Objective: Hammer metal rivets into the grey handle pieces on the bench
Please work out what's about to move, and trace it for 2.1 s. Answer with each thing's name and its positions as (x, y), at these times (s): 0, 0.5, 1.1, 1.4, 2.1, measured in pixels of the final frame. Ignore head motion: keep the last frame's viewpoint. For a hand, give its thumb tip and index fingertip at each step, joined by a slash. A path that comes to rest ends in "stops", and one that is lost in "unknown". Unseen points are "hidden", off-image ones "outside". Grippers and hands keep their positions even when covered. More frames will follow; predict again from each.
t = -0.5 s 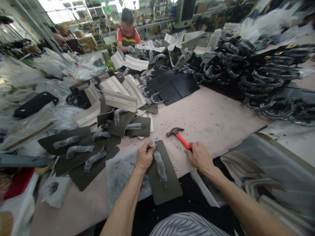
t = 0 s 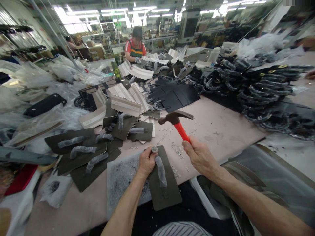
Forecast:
claw hammer with red and black handle: (185, 136) (205, 125) (186, 150) (191, 153) (191, 153)
dark grey panel with plastic-wrapped handle: (163, 178) (163, 178) (163, 178) (164, 179) (160, 166)
cylindrical metal punch: (154, 151) (155, 152) (154, 151) (151, 150) (141, 140)
left hand: (156, 153)/(158, 151) (155, 153)/(158, 151) (157, 154)/(157, 145) (156, 150)/(155, 147) (147, 141)/(146, 138)
right hand: (183, 144)/(185, 150) (189, 140)/(188, 144) (180, 157)/(177, 146) (165, 175)/(161, 171) (161, 168)/(163, 161)

